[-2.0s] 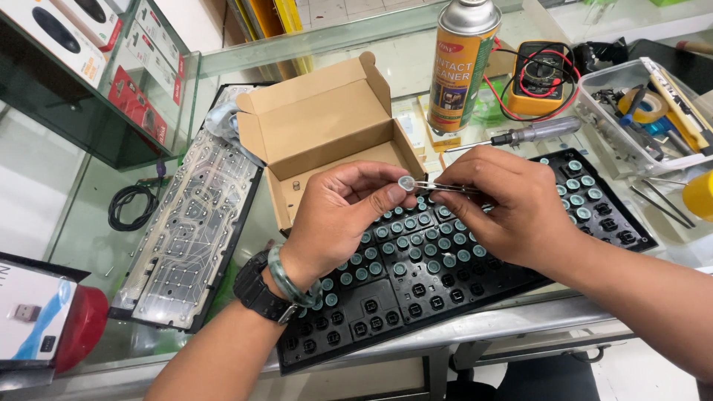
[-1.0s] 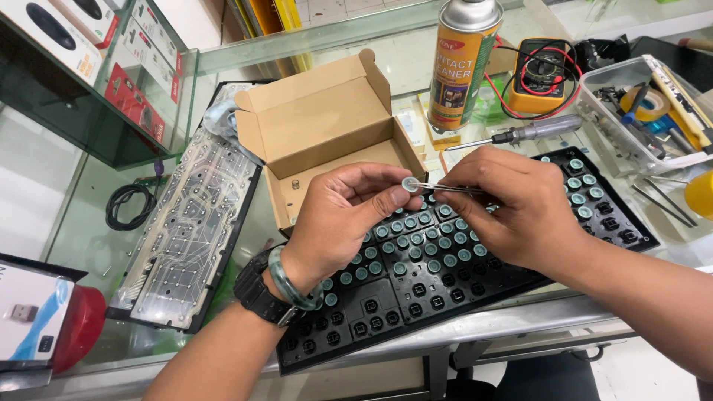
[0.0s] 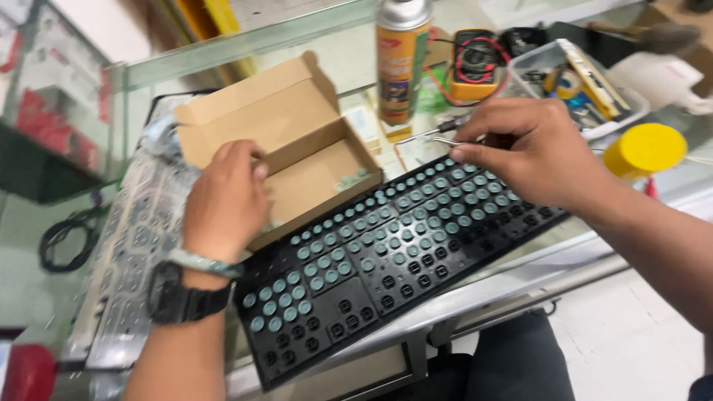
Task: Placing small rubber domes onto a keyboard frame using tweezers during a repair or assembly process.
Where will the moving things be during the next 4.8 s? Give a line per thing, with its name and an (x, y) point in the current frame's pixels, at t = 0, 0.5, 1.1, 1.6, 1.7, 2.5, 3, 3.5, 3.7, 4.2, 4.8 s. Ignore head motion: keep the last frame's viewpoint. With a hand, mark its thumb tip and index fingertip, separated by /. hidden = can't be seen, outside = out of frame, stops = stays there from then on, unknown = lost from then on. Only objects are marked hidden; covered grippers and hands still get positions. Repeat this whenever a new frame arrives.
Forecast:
metal tweezers: (459, 143) (585, 185) (581, 189) (578, 190) (576, 190) (575, 134) (459, 76) (467, 92) (460, 103) (449, 108) (449, 113)
small teal rubber dome: (429, 137) (547, 175) (544, 181) (542, 182) (541, 182) (546, 178) hidden hidden hidden hidden hidden
left hand: (265, 169)/(262, 160) (294, 183)/(289, 184) (301, 189)/(293, 183) (303, 193)/(295, 182) (304, 193)/(295, 183) (336, 197)/(332, 191) (337, 203)/(336, 193) (355, 212)/(334, 213) (355, 208)/(323, 216) (332, 182)/(308, 210) (346, 196)/(341, 169)
right hand: (449, 156)/(458, 151) (572, 192)/(578, 187) (570, 198)/(576, 191) (570, 198)/(574, 192) (569, 198)/(572, 192) (559, 141)/(579, 129) (443, 79)/(454, 63) (450, 99)/(460, 84) (445, 110)/(453, 93) (436, 117)/(444, 102) (434, 124)/(443, 108)

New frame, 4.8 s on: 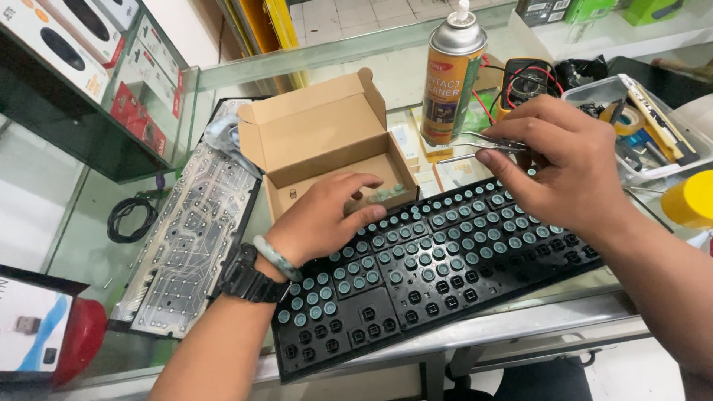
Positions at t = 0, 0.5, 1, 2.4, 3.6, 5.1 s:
metal tweezers: (496, 143) (492, 146) (479, 156) (475, 158) (474, 160) (431, 224)
left hand: (383, 211)/(382, 184) (393, 233)/(394, 200) (392, 230)/(371, 218) (348, 199)/(344, 209) (347, 192)/(346, 186) (391, 210)/(393, 205)
right hand: (480, 151)/(491, 137) (476, 155)/(485, 138) (469, 165)/(476, 147) (469, 167)/(475, 154) (467, 169)/(471, 152) (402, 207)/(394, 215)

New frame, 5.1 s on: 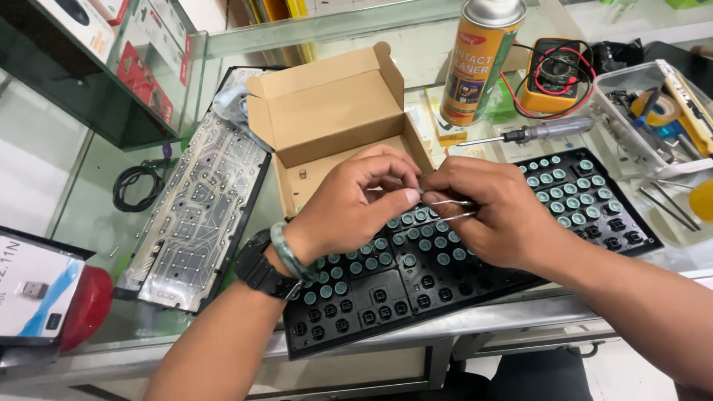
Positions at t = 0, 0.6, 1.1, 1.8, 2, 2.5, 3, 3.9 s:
metal tweezers: (457, 209) (463, 196) (471, 187) (457, 176) (450, 224) (436, 391) (416, 372) (459, 167)
small teal rubber dome: hidden (416, 195) (419, 190) (431, 176) (424, 200) (406, 267) (384, 347) (417, 178)
open brown cardboard box: (338, 130) (338, 130) (338, 130) (338, 130) (340, 137) (335, 118) (340, 114) (331, 120)
left hand: (415, 193)/(417, 188) (411, 179)/(415, 198) (413, 171)/(418, 197) (293, 161)/(303, 94) (305, 168)/(264, 169) (272, 145)/(259, 138) (283, 135)/(271, 132) (407, 183)/(405, 160)
right hand: (427, 190)/(418, 198) (426, 188)/(417, 202) (432, 193)/(427, 207) (432, 178)/(445, 190) (441, 221)/(429, 225) (406, 370)/(415, 366) (387, 344)/(395, 335) (424, 181)/(430, 188)

